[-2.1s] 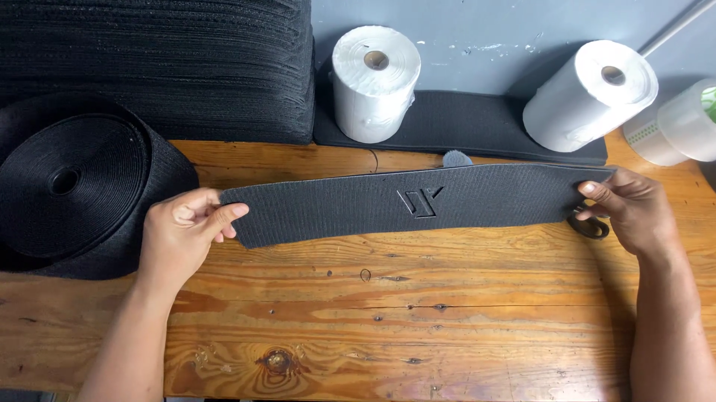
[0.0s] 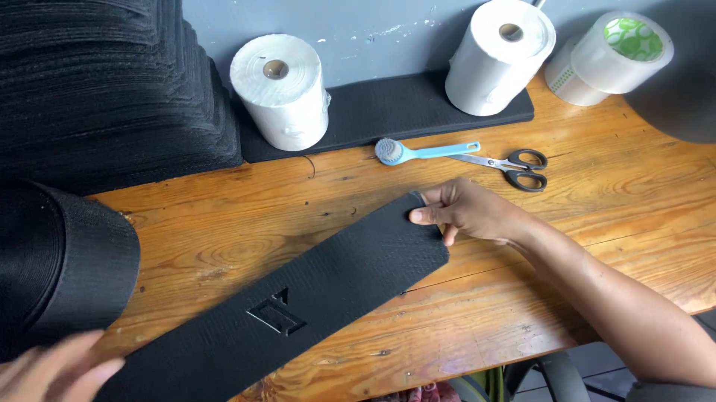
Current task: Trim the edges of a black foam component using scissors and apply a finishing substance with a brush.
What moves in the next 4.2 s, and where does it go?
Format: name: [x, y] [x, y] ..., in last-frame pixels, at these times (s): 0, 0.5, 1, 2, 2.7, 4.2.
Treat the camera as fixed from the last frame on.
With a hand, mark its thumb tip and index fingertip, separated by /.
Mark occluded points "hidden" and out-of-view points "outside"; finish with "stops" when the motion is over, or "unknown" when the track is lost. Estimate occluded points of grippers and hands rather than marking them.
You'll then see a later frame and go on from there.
black foam strip with logo: [285, 307] [299, 301] [294, 293] [297, 280] [292, 277] [295, 274]
left hand: [141, 353]/[137, 310] [359, 220]/[326, 245] [339, 209]/[314, 237] [326, 204]/[305, 232] [316, 205]/[295, 224] [319, 204]/[293, 224]
right hand: [407, 221]/[402, 223] [370, 225]/[380, 234] [381, 237]/[399, 243] [436, 176]/[438, 170] [495, 172]/[492, 163] [506, 172]/[499, 168]

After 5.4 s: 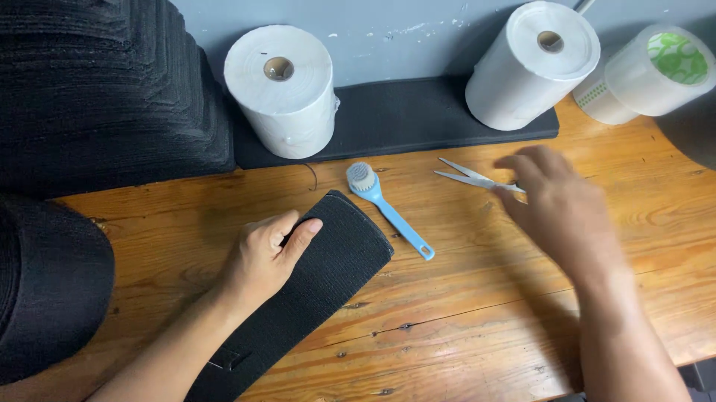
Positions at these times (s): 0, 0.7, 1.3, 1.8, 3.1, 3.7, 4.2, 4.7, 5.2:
black foam strip with logo: [280, 312] [281, 310] [280, 311] [282, 312] [278, 310] [250, 313] stops
black-handled scissors: [492, 184] [492, 184] [521, 193] [441, 199] [488, 160] [397, 232] [379, 263] stops
left hand: [313, 226]/[285, 248] [313, 223]/[280, 245] [313, 224]/[282, 246] [313, 219]/[282, 249] [308, 219]/[277, 253] [268, 216]/[242, 255] [268, 221]/[240, 248] stops
right hand: [491, 199]/[492, 175] [541, 214]/[537, 201] [558, 203]/[548, 193] [442, 227]/[434, 213] [465, 205]/[457, 198] [400, 269]/[410, 263] [393, 300]/[401, 294] [390, 299]/[403, 297] [391, 298]/[406, 298]

